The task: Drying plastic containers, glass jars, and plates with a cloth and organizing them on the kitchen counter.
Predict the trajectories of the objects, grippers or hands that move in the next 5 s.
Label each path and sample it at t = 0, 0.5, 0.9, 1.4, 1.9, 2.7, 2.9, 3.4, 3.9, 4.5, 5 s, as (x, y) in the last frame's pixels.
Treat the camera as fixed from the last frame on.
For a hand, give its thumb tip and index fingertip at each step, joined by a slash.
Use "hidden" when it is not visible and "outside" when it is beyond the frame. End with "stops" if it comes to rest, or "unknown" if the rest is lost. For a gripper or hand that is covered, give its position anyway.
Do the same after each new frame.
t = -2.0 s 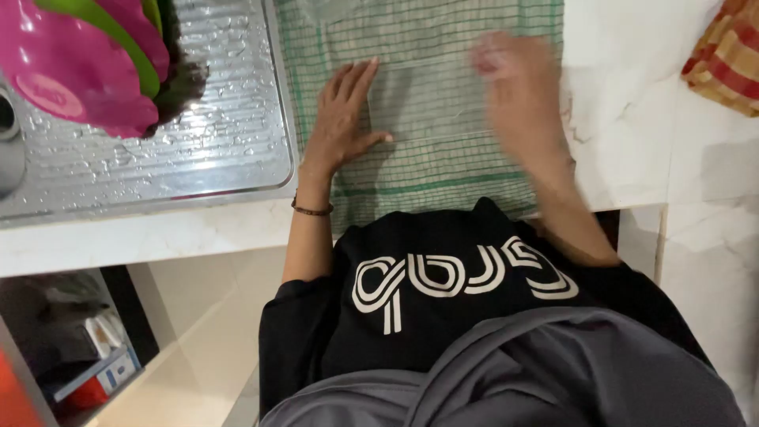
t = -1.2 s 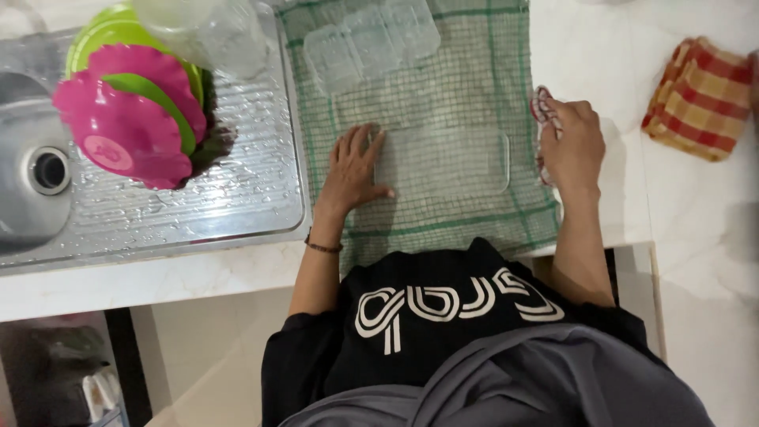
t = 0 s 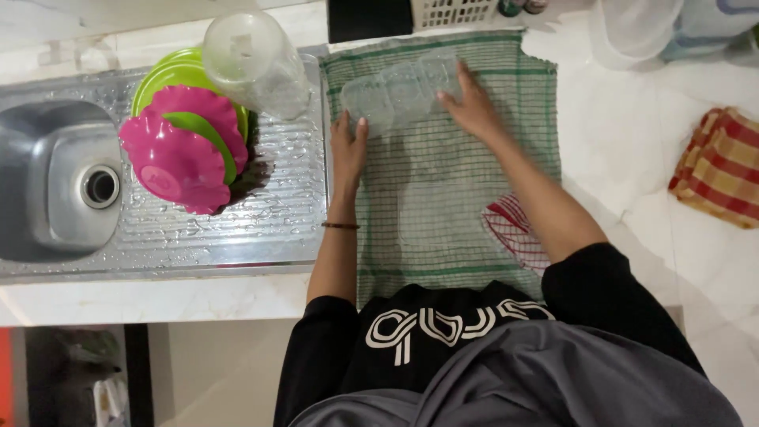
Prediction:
clear plastic divided container: (401, 93) (428, 108) (439, 111) (434, 108) (451, 117) (437, 130) (436, 130) (433, 137) (431, 130) (445, 138) (460, 134)
red and white checked cloth: (514, 230) (514, 230) (514, 230) (514, 230) (525, 201) (481, 118) (497, 139) (426, 109) (434, 141) (393, 121) (454, 122)
left hand: (363, 121)/(345, 108) (393, 133)/(373, 119) (408, 135)/(380, 116) (397, 138)/(368, 118) (424, 154)/(395, 106) (427, 152)/(419, 97) (426, 154)/(420, 98) (405, 156)/(382, 108) (400, 153)/(380, 104) (385, 139)/(342, 100) (387, 124)/(381, 98)
right hand: (441, 94)/(459, 62) (487, 129)/(496, 101) (483, 124)/(503, 91) (479, 144)/(501, 100) (528, 225)/(519, 202) (484, 147)/(470, 120) (513, 163)/(487, 145) (418, 136)/(420, 97) (441, 155)/(426, 139) (394, 156)/(382, 137) (446, 127)/(453, 103)

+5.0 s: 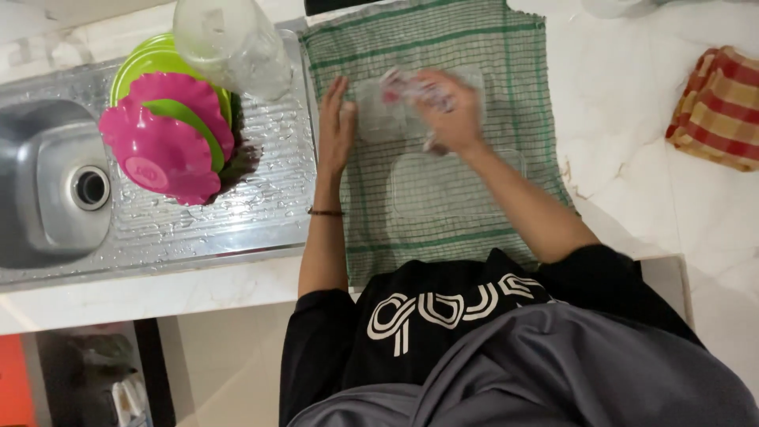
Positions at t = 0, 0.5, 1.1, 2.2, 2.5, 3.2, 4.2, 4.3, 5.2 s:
clear plastic divided container: (417, 104) (433, 95) (436, 97) (413, 97) (416, 108) (422, 108) (424, 117) (423, 117) (415, 80)
red and white checked cloth: (417, 95) (484, 119) (412, 121) (480, 90) (497, 120) (391, 112) (503, 137) (521, 126) (450, 129)
left hand: (353, 104)/(347, 78) (398, 116)/(382, 83) (377, 99)/(386, 91) (376, 122)/(351, 80) (378, 141)/(348, 114) (375, 146)/(344, 126) (384, 143)/(354, 103) (383, 141)/(354, 100) (410, 94)/(399, 33)
right hand: (412, 102)/(416, 76) (507, 140)/(480, 143) (400, 147)/(386, 140) (468, 105)/(483, 64) (487, 134)/(504, 106) (395, 125)/(365, 111) (495, 135)/(500, 116) (524, 117)/(535, 99) (469, 144)/(443, 109)

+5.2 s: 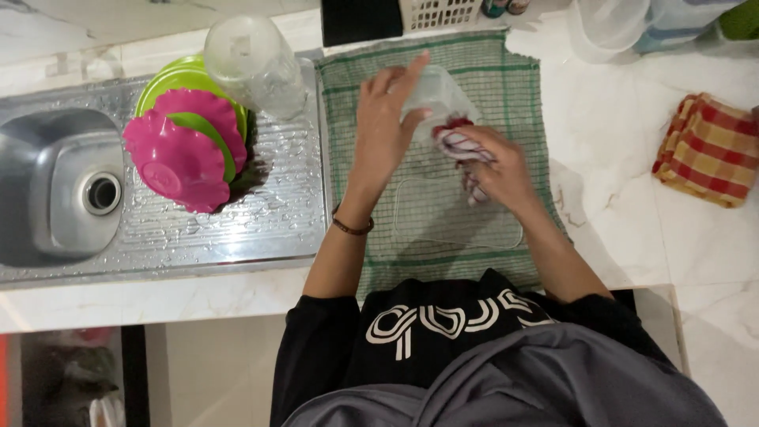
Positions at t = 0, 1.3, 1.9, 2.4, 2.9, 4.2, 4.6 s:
clear plastic divided container: (434, 100) (447, 95) (478, 154) (475, 123) (438, 101) stops
red and white checked cloth: (463, 148) (475, 119) (532, 152) (536, 137) (523, 118) (421, 148) (411, 167)
left hand: (428, 112)/(423, 54) (438, 116)/(424, 90) (435, 189)/(452, 163) (413, 158)/(403, 121) (386, 134)/(374, 109) (381, 135)/(383, 112) (379, 132)/(379, 111)
right hand: (480, 164)/(458, 129) (504, 139)/(469, 120) (568, 115)/(524, 116) (535, 123)/(545, 106) (526, 114)/(542, 89) (402, 163)/(397, 157) (429, 165)/(410, 166)

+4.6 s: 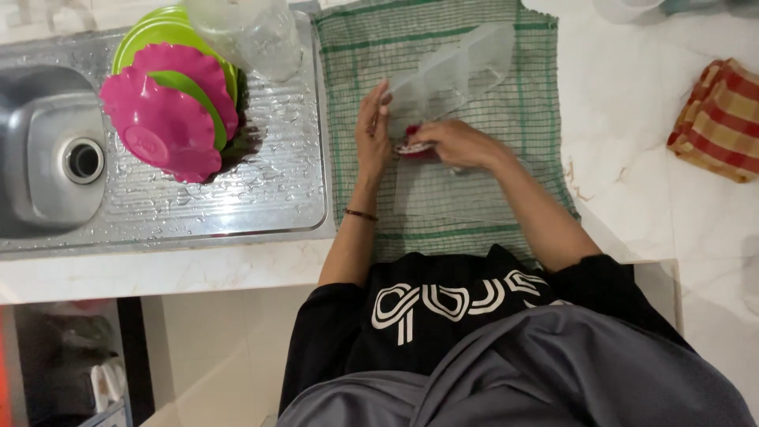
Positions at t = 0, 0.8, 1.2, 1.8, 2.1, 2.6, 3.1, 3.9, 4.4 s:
clear plastic divided container: (453, 71) (440, 81) (437, 72) (440, 62) (448, 67) (414, 80) (410, 83) (409, 85) (429, 65)
red and white checked cloth: (417, 144) (437, 72) (435, 92) (431, 118) (422, 127) (526, 100) (458, 55) (433, 59) (537, 118)
left hand: (385, 105)/(384, 82) (377, 101)/(375, 79) (375, 105)/(374, 81) (382, 110)/(383, 86) (384, 105)/(385, 81) (352, 88)/(330, 71) (431, 134)/(393, 54) (432, 123)/(401, 55) (431, 106)/(400, 46)
right hand: (437, 141)/(416, 142) (443, 97)/(420, 81) (447, 108)/(430, 103) (407, 127)/(407, 110) (413, 133)/(404, 125) (525, 90)/(521, 66) (444, 66)/(425, 54) (440, 83)/(423, 81) (545, 114)/(530, 66)

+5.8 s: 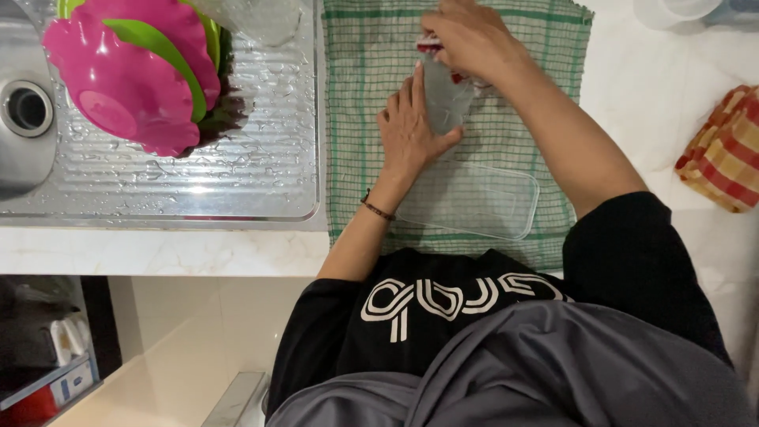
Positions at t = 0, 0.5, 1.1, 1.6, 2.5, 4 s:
clear plastic divided container: (445, 93) (448, 92) (442, 91) (452, 73) (461, 90) (439, 93)
red and white checked cloth: (446, 59) (455, 72) (450, 67) (531, 113) (577, 116) (461, 79)
left hand: (458, 132)/(418, 66) (458, 132)/(415, 66) (455, 128)/(414, 62) (447, 129)/(412, 60) (427, 149)/(420, 74) (426, 149)/(412, 75)
right hand: (440, 56)/(432, 31) (439, 47)/(439, 46) (443, 33)/(437, 33) (513, 97)/(516, 93) (562, 115)/(584, 95) (442, 62)/(448, 31)

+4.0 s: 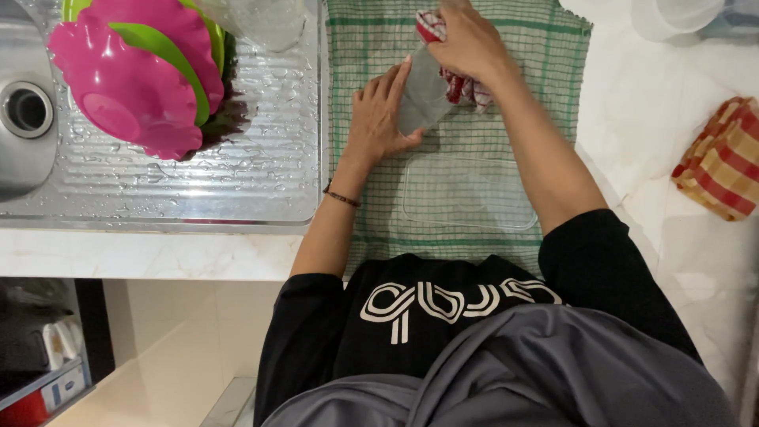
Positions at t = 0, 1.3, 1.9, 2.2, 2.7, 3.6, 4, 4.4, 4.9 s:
clear plastic divided container: (432, 78) (430, 84) (437, 79) (452, 75) (453, 76) (414, 90) stops
red and white checked cloth: (453, 66) (451, 80) (490, 110) (546, 135) (599, 153) (419, 88) (390, 104) (395, 113) (441, 140)
left hand: (419, 136)/(405, 59) (418, 133)/(404, 58) (413, 133)/(400, 59) (413, 145)/(400, 77) (420, 143)/(397, 85) (407, 153)/(352, 95) (407, 157)/(357, 97) (407, 154)/(356, 95) (402, 150)/(349, 94)
right hand: (435, 49)/(441, 19) (444, 53)/(440, 48) (472, 89)/(475, 82) (551, 120)/(542, 103) (624, 135)/(633, 123) (415, 72)/(416, 53) (375, 93)/(367, 65) (390, 94)/(381, 89) (428, 122)/(428, 124)

